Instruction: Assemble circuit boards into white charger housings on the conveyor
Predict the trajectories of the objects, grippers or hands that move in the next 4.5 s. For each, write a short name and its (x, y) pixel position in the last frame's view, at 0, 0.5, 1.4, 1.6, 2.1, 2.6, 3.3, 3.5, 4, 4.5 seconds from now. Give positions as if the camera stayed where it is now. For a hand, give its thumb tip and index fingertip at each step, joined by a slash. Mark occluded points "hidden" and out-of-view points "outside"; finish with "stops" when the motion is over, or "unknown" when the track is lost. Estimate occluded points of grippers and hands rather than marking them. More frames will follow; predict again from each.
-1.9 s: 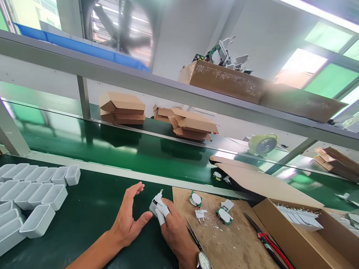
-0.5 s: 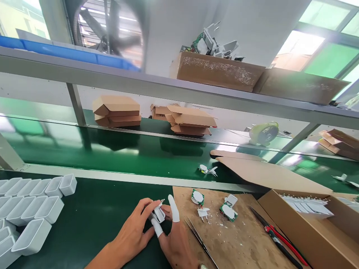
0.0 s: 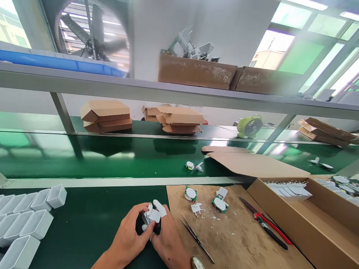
white charger housing: (150, 218) (149, 218) (156, 191) stops
white charger housing: (19, 254) (19, 254) (19, 254) (19, 254) (19, 254) (19, 254) (123, 218) (129, 220) (131, 227) (129, 227)
green circuit board with plug: (191, 194) (191, 194) (193, 196) (198, 199) (203, 213) (200, 211) stops
green circuit board with plug: (190, 166) (190, 166) (190, 166) (190, 166) (161, 152) (91, 268) (135, 242) (146, 233) (123, 232) (118, 228)
left hand: (149, 220)/(148, 210) (150, 221)/(151, 206) (153, 174)/(158, 176) (166, 167)/(166, 164) (160, 158)/(158, 160) (77, 228)/(80, 217) (126, 232)/(132, 205) (132, 235)/(133, 198) (132, 234)/(135, 208) (132, 234)/(130, 205)
right hand: (155, 229)/(150, 213) (152, 227)/(152, 219) (189, 198)/(189, 194) (207, 196)/(197, 195) (203, 206)/(200, 189) (136, 241)/(131, 211) (160, 235)/(154, 209) (167, 235)/(165, 205) (154, 242)/(145, 210) (151, 242)/(137, 213)

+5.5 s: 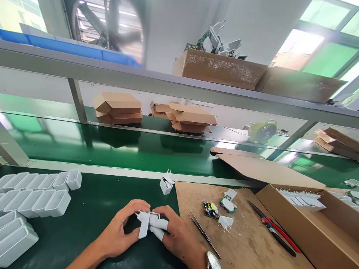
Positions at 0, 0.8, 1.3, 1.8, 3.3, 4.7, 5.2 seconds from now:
white charger housing: (145, 222) (151, 223) (152, 218) (150, 211) (156, 207) (152, 235) (152, 224)
left hand: (143, 226)/(149, 213) (152, 209)/(144, 219) (149, 219)/(156, 214) (149, 198)/(148, 202) (134, 205)/(137, 197) (157, 252)/(141, 213) (153, 228)/(154, 202)
right hand: (153, 227)/(145, 221) (158, 235)/(152, 228) (163, 228)/(155, 225) (165, 228)/(150, 216) (167, 216)/(154, 205) (161, 224)/(156, 222) (165, 233)/(152, 217)

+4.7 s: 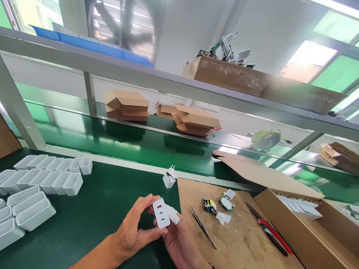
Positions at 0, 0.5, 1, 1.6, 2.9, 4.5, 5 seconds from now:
white charger housing: (161, 213) (159, 208) (165, 211) (168, 201) (164, 211) hidden (163, 177)
green circuit board with plug: hidden hidden hidden hidden hidden (218, 168) (191, 187)
left hand: (162, 231)/(150, 196) (158, 213)/(159, 191) (159, 207)/(164, 211) (143, 190)/(146, 183) (160, 223)/(154, 196) unknown
right hand: (166, 209)/(160, 208) (167, 220)/(157, 204) (169, 222)/(159, 212) (171, 212)/(163, 202) (170, 210)/(157, 209) (226, 170)/(230, 166) unknown

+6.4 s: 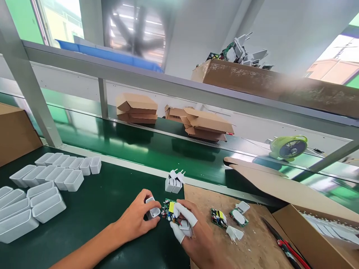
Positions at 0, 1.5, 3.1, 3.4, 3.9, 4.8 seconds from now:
white charger housing: (153, 207) (152, 211) (159, 206) (159, 207) (160, 205) (157, 208)
green circuit board with plug: (170, 211) (160, 210) hidden hidden hidden hidden
left hand: (156, 220)/(162, 205) (152, 222)/(156, 191) (146, 188)/(149, 174) (131, 189)/(135, 176) (134, 194)/(139, 181) (156, 229)/(147, 189)
right hand: (180, 221)/(175, 205) (174, 221)/(164, 193) (169, 212)/(159, 203) (170, 213)/(160, 206) (173, 218)/(162, 211) (169, 212)/(162, 201)

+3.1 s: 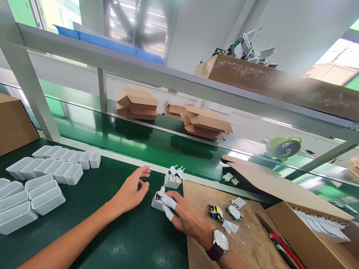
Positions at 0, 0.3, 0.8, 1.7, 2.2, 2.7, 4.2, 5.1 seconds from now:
white charger housing: (159, 201) (159, 202) (160, 200) (158, 202) (170, 197) (165, 211) (164, 178) (164, 178)
white charger housing: (73, 173) (73, 173) (73, 173) (73, 173) (73, 173) (73, 173) (73, 173) (144, 203)
green circuit board with plug: (233, 180) (233, 180) (233, 180) (233, 180) (233, 180) (233, 180) (193, 165) (172, 216)
left hand: (147, 183)/(150, 169) (132, 184)/(136, 171) (134, 189)/(140, 176) (157, 222)/(149, 184) (146, 201)/(143, 180) (162, 227)/(160, 197) (152, 193)/(158, 170) (145, 205)/(144, 208)
right hand: (169, 207)/(160, 198) (169, 207)/(160, 200) (173, 212)/(163, 205) (169, 207)/(163, 196) (182, 211)/(171, 193) (171, 210)/(166, 207) (190, 161)/(192, 159) (168, 225)/(171, 215)

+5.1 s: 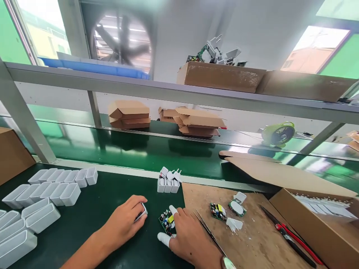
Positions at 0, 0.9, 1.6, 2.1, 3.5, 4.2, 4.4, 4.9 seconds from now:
white charger housing: (141, 212) (150, 204) (151, 204) (150, 204) (155, 207) (157, 194) (156, 202) (157, 204)
green circuit board with plug: (167, 220) (158, 192) (161, 191) (159, 192) hidden hidden hidden hidden
left hand: (143, 214)/(142, 218) (151, 212)/(153, 195) (149, 211)/(155, 198) (151, 212)/(155, 197) (152, 190)/(156, 199) (129, 190)/(133, 186) (128, 190)/(132, 186) (131, 192)/(132, 187)
right hand: (170, 232)/(172, 221) (171, 217)/(163, 196) (170, 217)/(163, 193) (169, 217)/(161, 194) (171, 215)/(160, 213) (167, 203)/(157, 196) (167, 207)/(157, 202) (166, 211)/(157, 204)

